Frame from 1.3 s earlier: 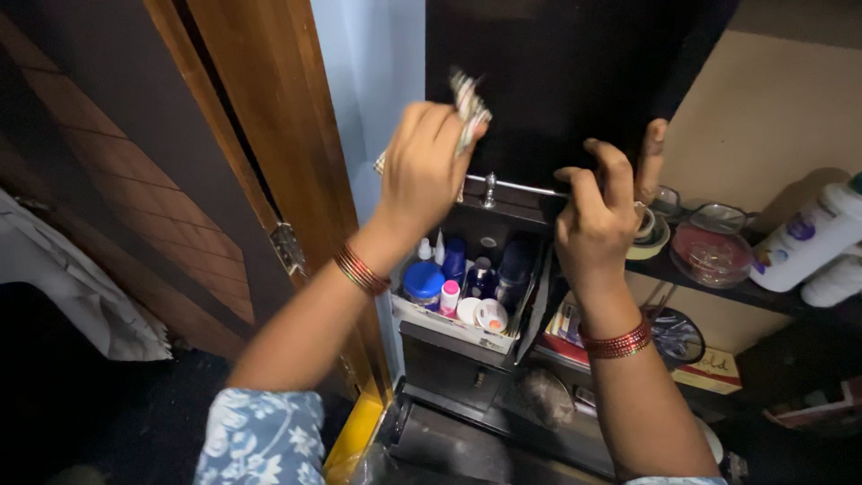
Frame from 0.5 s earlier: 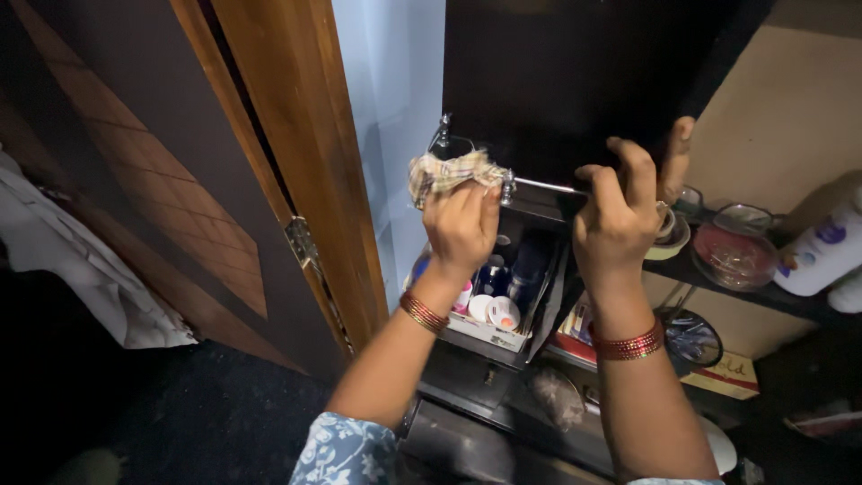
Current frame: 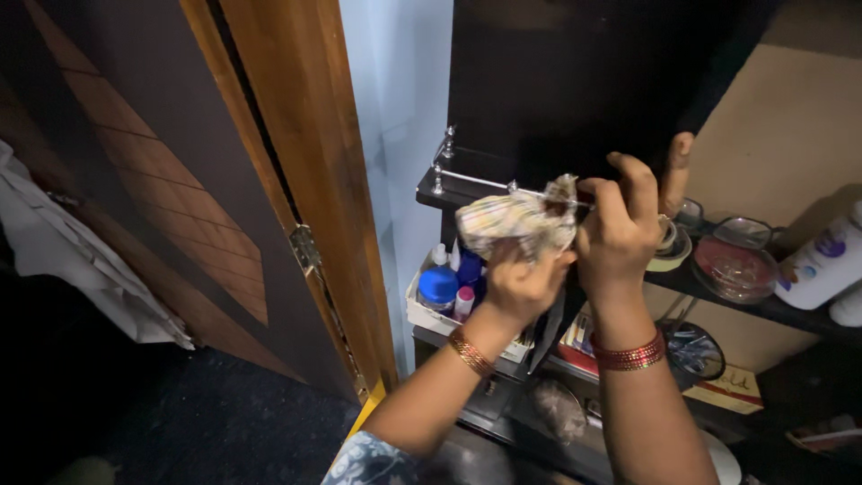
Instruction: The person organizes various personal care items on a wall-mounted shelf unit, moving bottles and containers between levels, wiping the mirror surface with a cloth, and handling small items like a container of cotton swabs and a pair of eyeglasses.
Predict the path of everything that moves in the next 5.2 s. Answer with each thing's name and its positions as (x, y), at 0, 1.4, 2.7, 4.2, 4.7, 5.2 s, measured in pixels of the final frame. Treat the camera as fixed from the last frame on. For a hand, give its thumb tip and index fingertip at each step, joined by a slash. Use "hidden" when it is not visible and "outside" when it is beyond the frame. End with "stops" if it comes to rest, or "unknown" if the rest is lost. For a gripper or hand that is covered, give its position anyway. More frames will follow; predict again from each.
checked cloth: (521, 220) (453, 160) (610, 192) (629, 235) (634, 215) (636, 239)
left hand: (567, 258)/(548, 232) (487, 210)/(490, 215) (439, 176)/(442, 166) (464, 170)/(473, 155) (622, 174)/(603, 181) (616, 177)/(586, 190)
right hand: (602, 184)/(589, 190) (611, 192)/(594, 194) (612, 246)/(622, 207) (608, 280)/(614, 236) (619, 243)/(618, 196) (606, 257)/(625, 217)

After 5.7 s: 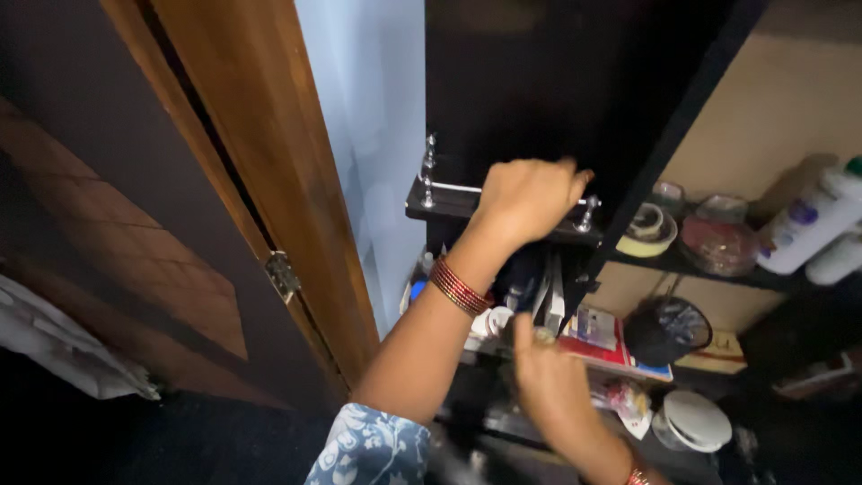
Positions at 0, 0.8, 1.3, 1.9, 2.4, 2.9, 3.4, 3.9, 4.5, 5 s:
checked cloth: (604, 187) (577, 121) (566, 175) (514, 88) (538, 212) (512, 164) (530, 177) (479, 99) (654, 222) (594, 198)
left hand: (588, 174)/(562, 184) (543, 132)/(556, 89) (600, 157)/(582, 179) (502, 73)/(500, 83) (578, 188)/(513, 208) (492, 153)/(485, 121) (527, 192)/(514, 178) (462, 112)/(457, 99) (485, 137)/(483, 129) (454, 153)/(465, 155)
right hand: (524, 359)/(522, 328) (693, 173)/(711, 125) (664, 145)/(708, 104) (653, 151)/(672, 121) (656, 151)/(670, 123) (670, 153)/(689, 120) (666, 153)/(681, 122) (651, 166)/(711, 133) (632, 250)/(694, 256) (536, 227)/(570, 196)

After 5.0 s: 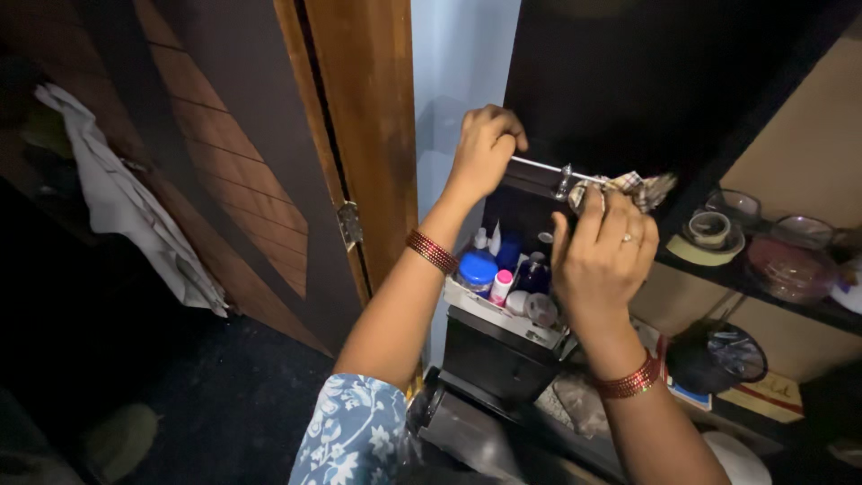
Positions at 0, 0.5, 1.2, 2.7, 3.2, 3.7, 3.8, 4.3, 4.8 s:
checked cloth: (620, 191) (585, 204) (518, 187) (554, 165) (569, 169) (548, 163) (600, 212) (562, 173) (527, 263)
left hand: (508, 139)/(518, 144) (508, 140)/(518, 145) (511, 145)/(521, 147) (508, 142)/(518, 118) (641, 220)/(614, 216) (603, 175)/(561, 177) (624, 183)/(579, 188) (554, 157)/(538, 153) (526, 279)/(500, 265)
right hand: (560, 210)/(597, 185) (592, 239)/(579, 201) (523, 215)/(514, 178) (652, 90)/(695, 51) (705, 167)/(771, 103) (716, 156)/(759, 105) (715, 156)/(757, 103) (723, 143)/(774, 125) (647, 201)/(679, 169)

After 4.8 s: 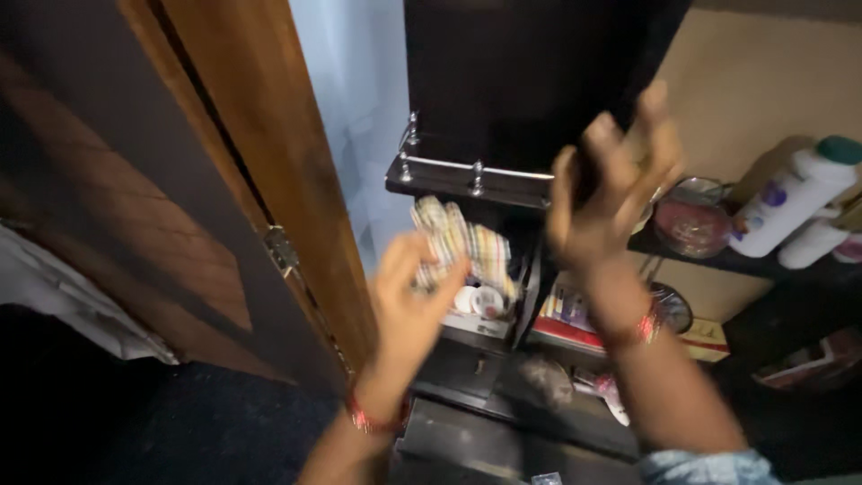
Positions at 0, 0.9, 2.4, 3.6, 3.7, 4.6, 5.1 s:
checked cloth: (462, 247) (719, 322) (694, 353) (702, 358) stops
black mesh cup: (651, 314) (651, 314) (571, 383) (576, 414) (573, 412) (561, 399) (558, 398)
left hand: (464, 263)/(436, 253) (601, 363)/(580, 327) (594, 413)/(543, 359) (525, 402)/(532, 368) (523, 385)/(531, 358) (551, 389)/(529, 356) (542, 394)/(520, 361)
right hand: (568, 164)/(592, 130) (713, 322)/(764, 314) (675, 366)/(665, 350) (610, 434)/(600, 420) (607, 429)/(600, 419) (576, 458)/(560, 395) (599, 414)/(587, 391)

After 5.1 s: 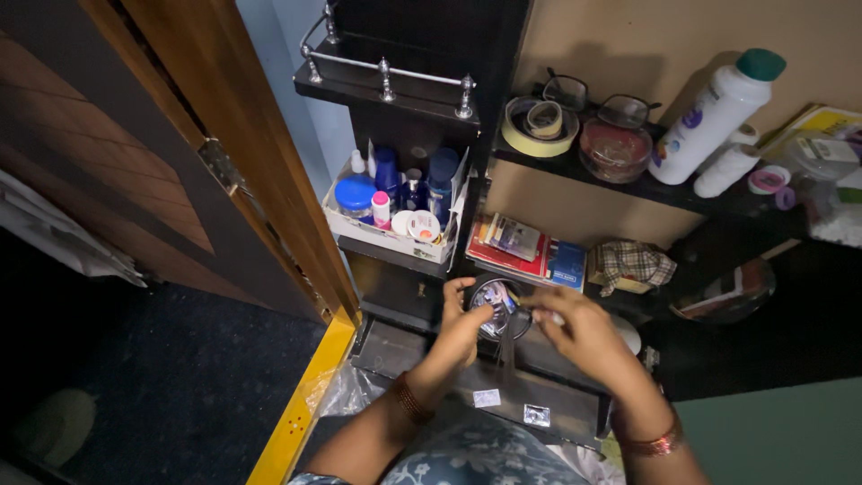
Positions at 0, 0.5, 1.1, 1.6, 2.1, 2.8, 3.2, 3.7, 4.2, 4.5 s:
white thread spool: (726, 171) (726, 171) (726, 171) (723, 180) (594, 250) (485, 298) (491, 290) (497, 292) (497, 292) (490, 291)
white thread spool: (742, 137) (742, 137) (742, 137) (742, 137) (742, 137) (742, 137) (742, 137) (749, 160) (551, 289) (512, 292)
left hand: (489, 308)/(471, 279) (494, 314)/(474, 284) (481, 298)/(475, 279) (485, 298)/(478, 271) (493, 297)/(487, 274) (497, 305)/(495, 290) (489, 300)/(496, 287) (493, 303)/(493, 281) (493, 299)/(491, 275) (488, 297)/(484, 280)
right hand: (534, 320)/(526, 301) (493, 306)/(493, 296) (504, 319)/(489, 304) (721, 192)/(774, 183) (607, 268)/(637, 241) (505, 311)/(492, 292) (714, 197)/(713, 196) (731, 177)/(765, 178) (561, 312)/(568, 269) (521, 317)/(512, 293)

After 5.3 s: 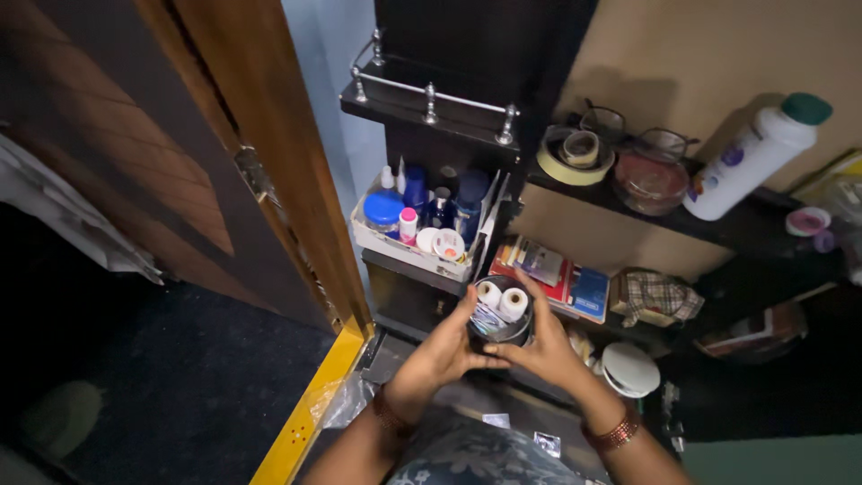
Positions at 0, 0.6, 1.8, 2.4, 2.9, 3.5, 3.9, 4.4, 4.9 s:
black mesh cup: (500, 311) (432, 273) (503, 65) (515, 72) (517, 62) stops
white thread spool: (488, 294) (417, 246) (486, 10) (508, 15) (508, 4) stops
white thread spool: (513, 302) (444, 246) (525, 12) (548, 17) (544, 9) stops
white powder bottle with green cap: (752, 158) (752, 158) (752, 158) (752, 158) (752, 158) (777, 173) (781, 243) (476, 317) (453, 318)
left hand: (467, 292)/(500, 298) (468, 304)/(416, 236) (524, 90)/(473, 11) (524, 111)/(466, 21) (518, 59)/(452, 13) (531, 81)/(447, 9) (474, 162)/(430, 106) (491, 331)/(467, 283) (470, 329)/(444, 296)
right hand: (489, 359)/(516, 273) (541, 251)/(552, 230) (577, 213)/(600, 191) (577, 215)/(601, 194) (576, 234)/(602, 201) (720, 188)/(842, 156) (715, 252)/(835, 263) (498, 353)/(508, 285) (453, 327)/(439, 294)

